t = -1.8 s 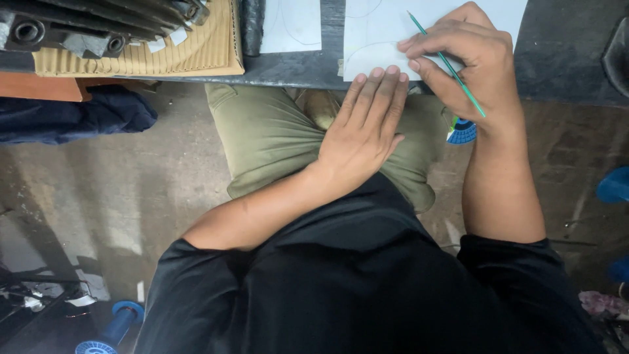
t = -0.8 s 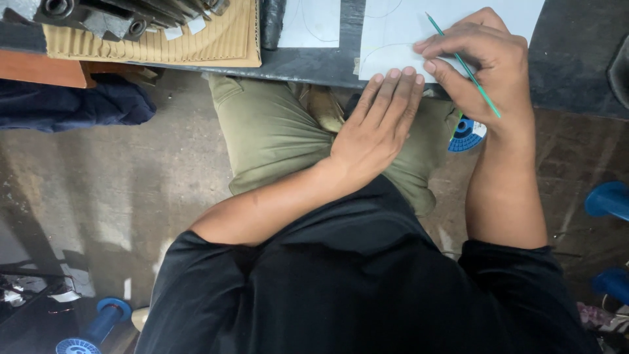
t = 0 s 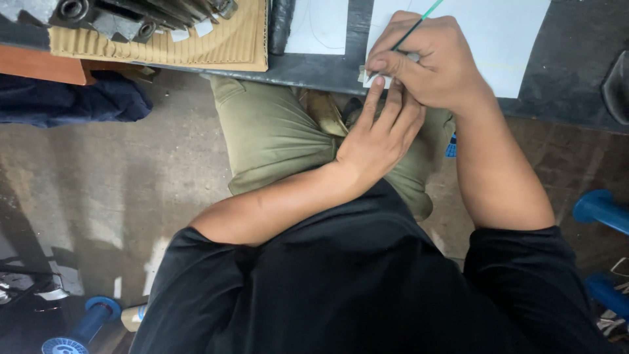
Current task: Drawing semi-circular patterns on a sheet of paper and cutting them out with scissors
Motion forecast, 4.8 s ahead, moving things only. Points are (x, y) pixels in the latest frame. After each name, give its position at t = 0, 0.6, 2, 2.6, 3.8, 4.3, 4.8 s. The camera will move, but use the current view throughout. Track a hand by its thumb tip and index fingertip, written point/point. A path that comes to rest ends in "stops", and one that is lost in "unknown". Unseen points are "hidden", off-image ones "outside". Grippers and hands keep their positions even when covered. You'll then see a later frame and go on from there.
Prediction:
thin green pen: (413, 29) (417, 30) (448, 20) (491, 37) (568, 75) (567, 83) (567, 83)
semi-circular white paper template: (391, 79) (391, 79) (404, 69) (409, 71) (486, 78) stops
left hand: (415, 114)/(421, 92) (412, 114)/(421, 92) (412, 112)/(424, 85) (419, 109)/(428, 88) (484, 122)/(507, 92) (481, 122)/(502, 93) (478, 123)/(501, 94)
right hand: (371, 60)/(369, 66) (368, 59)/(367, 68) (419, 25)/(412, 40) (464, 34)/(453, 49) (520, 66)/(525, 43) (505, 74)/(525, 47) (505, 73)/(526, 46)

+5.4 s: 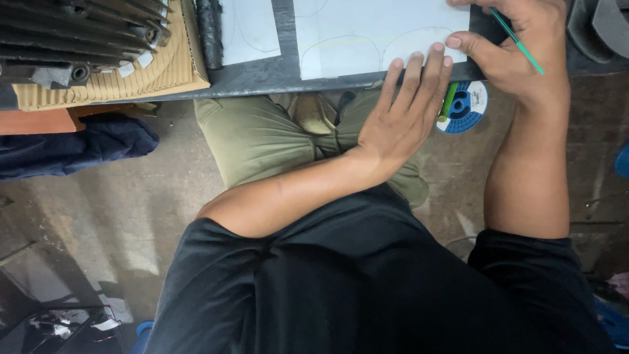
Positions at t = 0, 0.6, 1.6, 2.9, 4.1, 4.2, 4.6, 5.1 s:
thin green pen: (511, 34) (551, 23) outside (464, 47) hidden hidden (424, 1) (418, 8)
right hand: (446, 34)/(461, 5) outside/(471, 3) outside (431, 45)/(411, 32) unknown

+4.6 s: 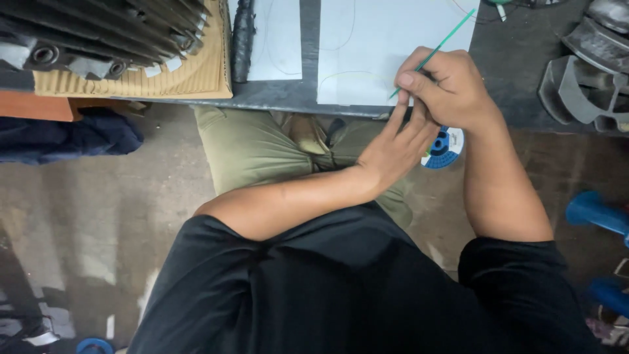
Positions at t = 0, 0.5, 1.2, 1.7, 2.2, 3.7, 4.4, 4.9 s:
thin green pen: (432, 53) (427, 57) (478, 42) (528, 77) (554, 88) (466, 68) (492, 57) (512, 47)
semi-circular white paper template: (422, 93) (418, 93) (423, 90) (423, 91) (403, 80) (397, 54) (393, 54) (392, 54)
left hand: (425, 134)/(443, 110) (422, 135)/(445, 111) (429, 127)/(445, 103) (427, 126)/(446, 103) (410, 143)/(424, 91) (409, 125)/(414, 64) (405, 124)/(414, 65) (401, 125)/(412, 66)
right hand: (402, 75)/(398, 81) (400, 78)/(395, 88) (445, 51)/(438, 63) (486, 79)/(477, 90) (513, 79)/(499, 72) (435, 61)/(436, 46) (467, 47)/(455, 31) (484, 41)/(459, 36)

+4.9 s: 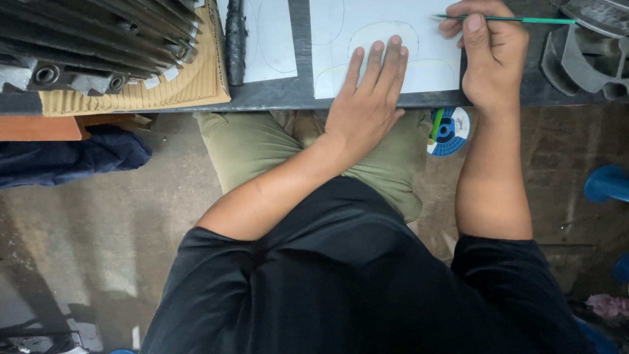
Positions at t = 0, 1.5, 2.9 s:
thin green pen: (505, 19) (471, 6) (396, 9)
left hand: (400, 112)/(405, 51) (395, 88)/(404, 50) (395, 87)/(402, 50)
right hand: (475, 16)/(450, 14) (455, 5)/(439, 12) outside/(390, 13)

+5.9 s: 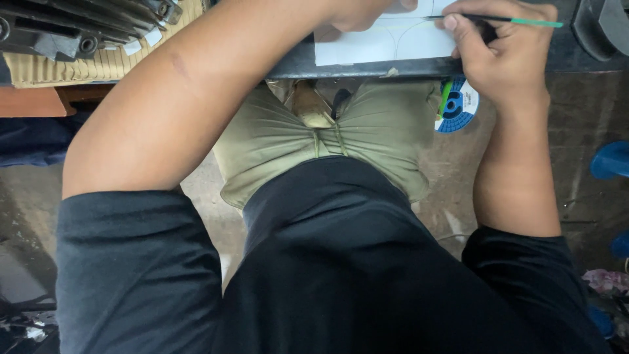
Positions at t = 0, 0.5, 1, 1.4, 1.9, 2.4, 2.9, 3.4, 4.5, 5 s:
thin green pen: (496, 19) (509, 14) (453, 57) (470, 79) (468, 34) (461, 72) (418, 125) (428, 3) (419, 39) outside
large white paper sheet: (393, 25) (393, 25) (393, 25) (418, 4) outside outside outside outside outside (396, 4)
semi-circular white paper template: hidden hidden hidden hidden hidden (349, 53) (309, 35) (258, 83) hidden outside
right hand: (451, 9)/(448, 19) (461, 8)/(458, 16) (424, 45)/(433, 14) (428, 81)/(449, 53) (416, 77)/outside (410, 98)/(443, 33) (409, 105)/(409, 96) outside (388, 44)/outside outside

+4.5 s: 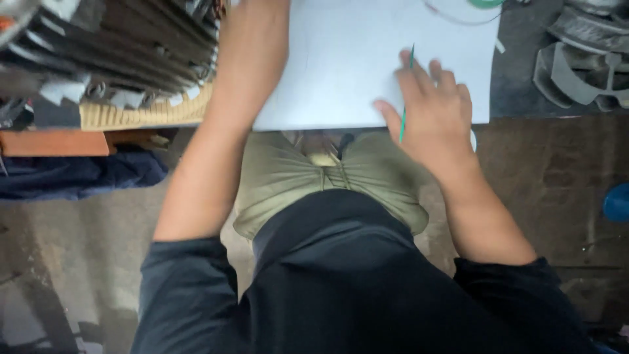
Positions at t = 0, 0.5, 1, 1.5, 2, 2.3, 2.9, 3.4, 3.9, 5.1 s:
thin green pen: (407, 93) (416, 49) (332, 86) (354, 103) (440, 94) (455, 67) (298, 77) (326, 2) (452, 97) (401, 105)
large white paper sheet: (374, 54) (385, 69) (383, 68) (384, 71) (409, 75) (420, 50) (406, 61) stops
semi-circular white paper template: hidden (286, 48) (244, 43) (259, 46) (300, 80) (322, 98) (361, 131) (353, 115) (349, 106) (339, 113)
right hand: (382, 98)/(405, 57) (420, 40)/(413, 25) (317, 73)/(302, 68) (349, 106)/(330, 100) (412, 98)/(428, 86) (424, 76)/(451, 27) (300, 60)/(274, 59) (316, 5)/outside (422, 101)/(421, 108) (366, 120)/(380, 115)

